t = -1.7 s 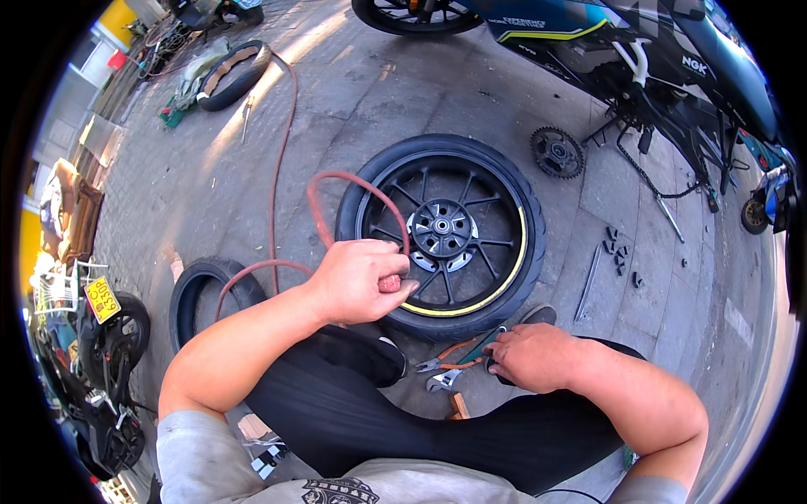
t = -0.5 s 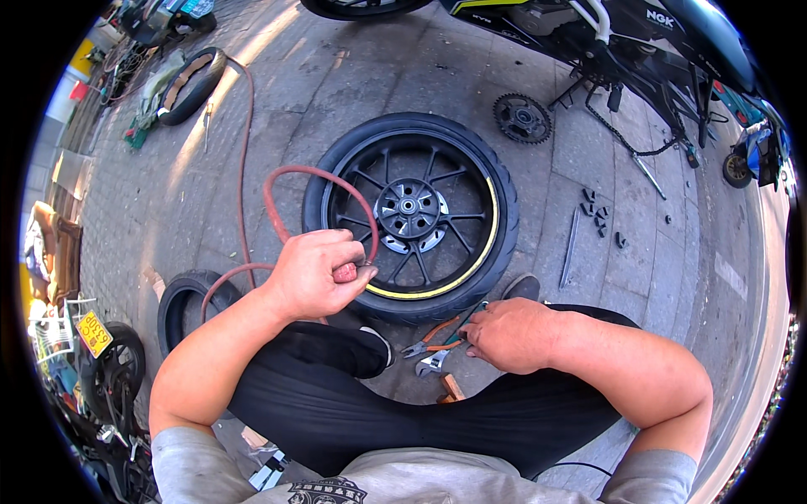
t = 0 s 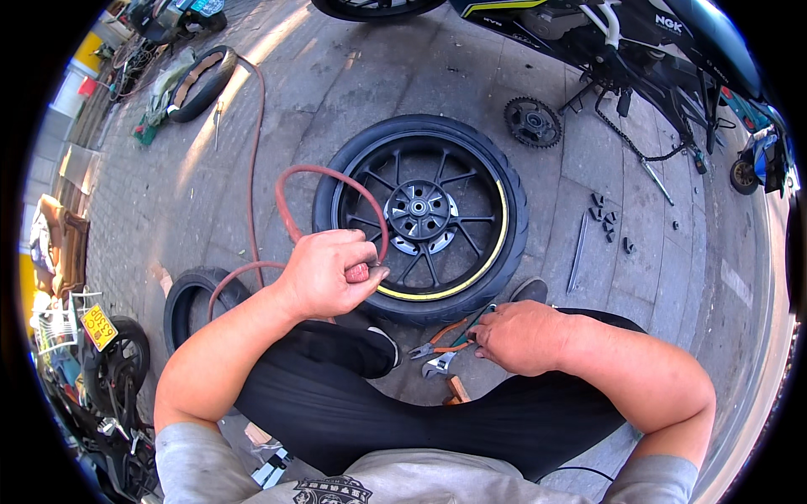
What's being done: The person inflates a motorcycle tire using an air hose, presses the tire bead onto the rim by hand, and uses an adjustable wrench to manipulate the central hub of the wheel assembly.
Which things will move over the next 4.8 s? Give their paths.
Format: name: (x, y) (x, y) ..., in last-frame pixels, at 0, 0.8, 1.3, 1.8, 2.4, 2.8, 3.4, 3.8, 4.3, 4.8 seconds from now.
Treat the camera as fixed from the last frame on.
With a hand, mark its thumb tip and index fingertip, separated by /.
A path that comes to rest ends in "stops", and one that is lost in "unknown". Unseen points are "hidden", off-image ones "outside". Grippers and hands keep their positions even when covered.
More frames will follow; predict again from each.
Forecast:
red air hose: (293, 231) (301, 182) (306, 181) (303, 184) (273, 187) (266, 188) (289, 174) (279, 185) (274, 191) (270, 178)
left hand: (377, 275)/(359, 269) (337, 232)/(352, 189) (345, 233)/(358, 190) (342, 230)/(352, 189) (325, 218)/(322, 184) (297, 251)/(289, 212) (320, 254)/(309, 218) (326, 254)/(311, 229) (329, 229)/(322, 205) (319, 215)/(313, 190)
right hand: (480, 356)/(483, 337) (479, 363)/(478, 337) (479, 364)/(480, 336) (478, 362)/(482, 335) (375, 297)/(396, 277) (374, 311)/(393, 290) (370, 308)/(391, 290) (371, 311)/(390, 292) (371, 306)/(390, 282) (371, 306)/(391, 285)

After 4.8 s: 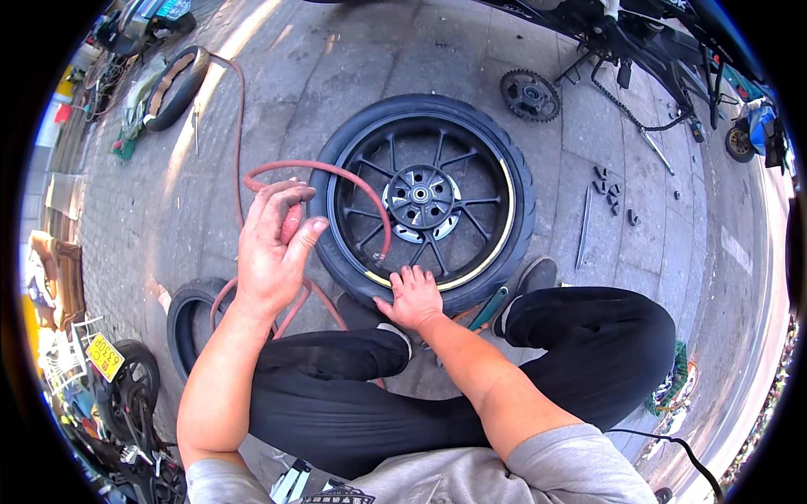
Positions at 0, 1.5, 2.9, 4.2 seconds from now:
red air hose: (256, 188) (273, 201) (271, 223) (253, 242)
left hand: (318, 222)/(306, 194) (321, 235)/(328, 190) (340, 261)/(309, 270) (365, 252)/(335, 256)
right hand: (379, 301)/(396, 276) (375, 301)/(393, 277) (432, 284)/(437, 269) (436, 284)/(440, 272)

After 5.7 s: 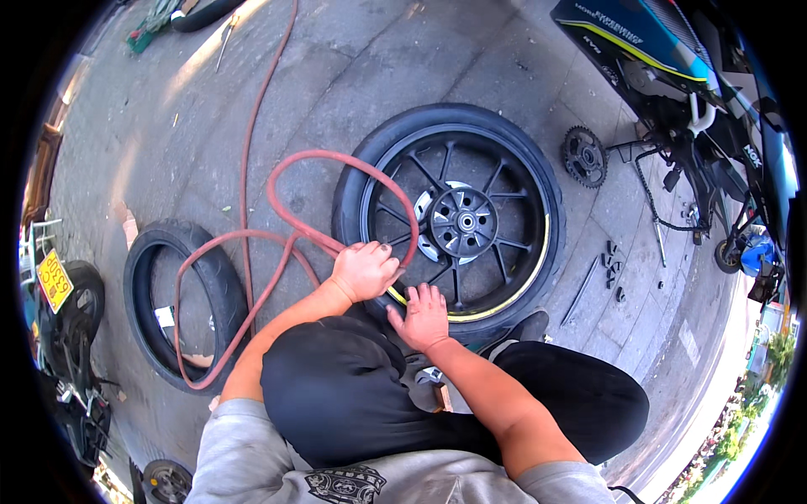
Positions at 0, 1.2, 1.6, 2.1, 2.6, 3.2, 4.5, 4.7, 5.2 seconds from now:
green-handled adjustable wrench: (431, 374) (431, 374) (431, 374) (472, 355) (648, 341) (697, 361) (630, 215) (564, 88) (431, 43)
left hand: (400, 272)/(389, 266) (400, 271)/(389, 267) (393, 264)/(383, 261) (388, 262)/(374, 264) (386, 261)/(376, 257) (386, 266)/(378, 260) (395, 273)/(384, 270) stops
right hand: (394, 306)/(408, 290) (464, 342)/(469, 340) (446, 360)/(441, 352) (456, 359)/(447, 344) (643, 334)/(632, 345) (695, 353)/(689, 343) (628, 233)/(621, 247) (593, 110)/(605, 139) (461, 32)/(493, 47)

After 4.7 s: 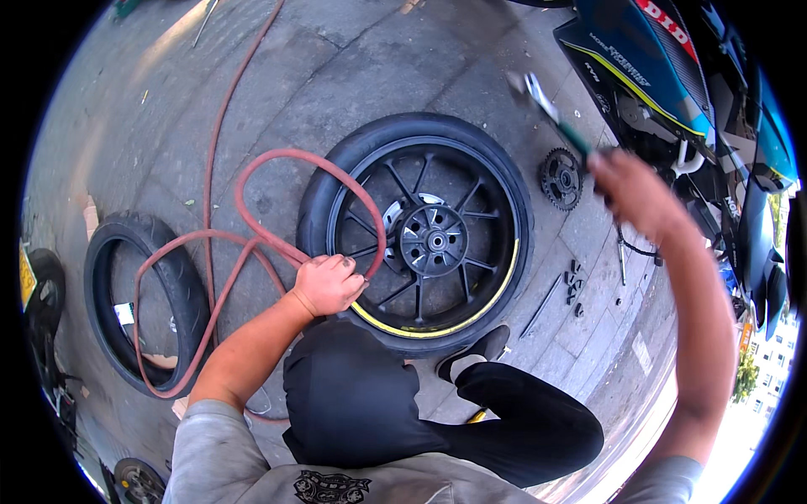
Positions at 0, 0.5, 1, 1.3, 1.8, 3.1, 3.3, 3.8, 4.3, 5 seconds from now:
red air hose: (282, 248) (292, 253) (299, 253) (295, 222) (262, 226) (290, 244) (291, 235) (297, 233) (285, 218) (277, 197)
motorcycle wheel with yellow rim stripe: (426, 237) (426, 237) (426, 237) (426, 237) (426, 237) (426, 237) (429, 245) (431, 184) (435, 157) (430, 158)
green-handled adjustable wrench: (570, 134) (450, 57) (443, 128) (516, 279) (520, 331) (469, 296) (487, 294) (518, 205) (543, 266) (555, 289)
left hand: (363, 285)/(352, 280) (363, 290)/(358, 286) (363, 294)/(361, 288) (348, 282)/(363, 258) (272, 297)/(272, 251) (328, 312)/(331, 280) (330, 304)/(329, 271) (343, 298)/(347, 260) (345, 268)/(347, 222) (341, 246)/(343, 212)
right hand: (590, 154)/(595, 182) (468, 47)/(497, 66) (469, 129)/(458, 168) (526, 304)/(525, 332) (524, 351)/(523, 363) (454, 321)/(466, 323) (469, 320)/(473, 325) (507, 233)/(513, 244) (532, 278)/(526, 279) (552, 294)/(543, 298)

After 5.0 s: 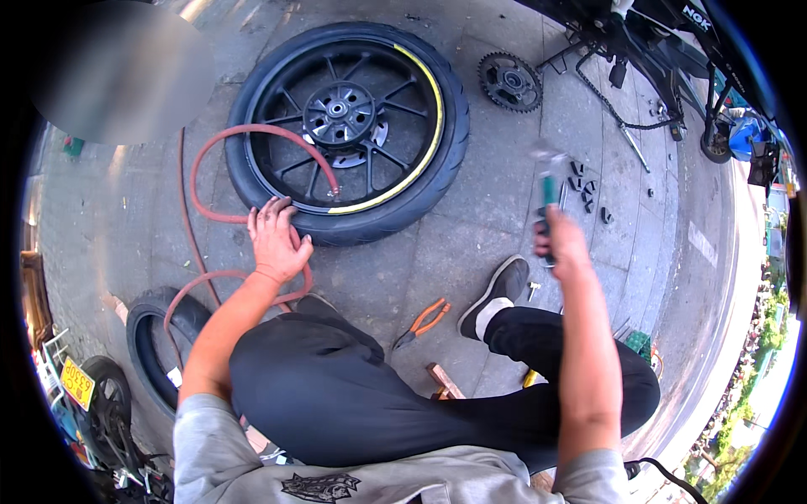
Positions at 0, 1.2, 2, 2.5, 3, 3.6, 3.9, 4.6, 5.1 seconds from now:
red air hose: (235, 219) (238, 215) (260, 258) (260, 257) (259, 257) (261, 260) (249, 261) (163, 259) (191, 243)
motorcycle wheel with yellow rim stripe: (343, 122) (344, 122) (368, 130) (357, 136) (349, 141) stops
green-handled adjustable wrench: (550, 197) (461, 190) (548, 235) (484, 224) (472, 238) (441, 256) (435, 280) stops
left hand: (309, 238)/(296, 208) (318, 249)/(309, 195) (338, 273)/(335, 209) (334, 264)/(331, 212) (334, 263)/(328, 213) (325, 263)/(322, 245) (297, 277)/(292, 263) (241, 274)/(238, 232) (269, 218)/(250, 188)
right hand: (554, 205)/(546, 213) (418, 192)/(434, 204) (586, 219)/(573, 218) (560, 224)/(549, 230) (491, 241)/(488, 254) (428, 284)/(441, 270) (339, 289)/(350, 303) (274, 238)/(255, 268) (275, 245)/(271, 258)

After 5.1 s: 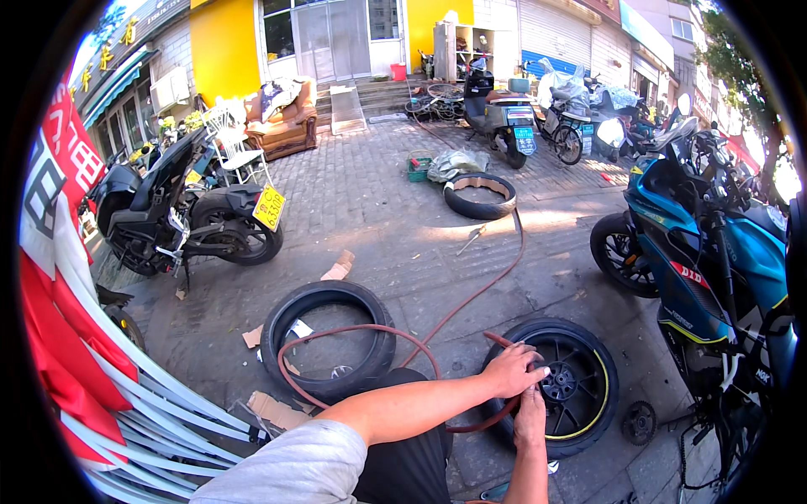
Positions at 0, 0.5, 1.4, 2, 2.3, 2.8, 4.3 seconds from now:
red air hose: (502, 343) (504, 343) (503, 343) (505, 346) (504, 346) (506, 345) (463, 349)
left hand: (545, 373)/(537, 358) (551, 371)/(540, 365) (553, 386)/(543, 368) (527, 399)/(550, 363) (515, 403)/(549, 364) (526, 397)/(550, 358) (485, 327)/(500, 301)
right hand: (532, 382)/(514, 385) (536, 383)/(519, 385) (533, 383)/(524, 377) (541, 382)/(527, 375) (537, 383)/(525, 375) (539, 379)/(524, 375) (485, 450)/(483, 455)

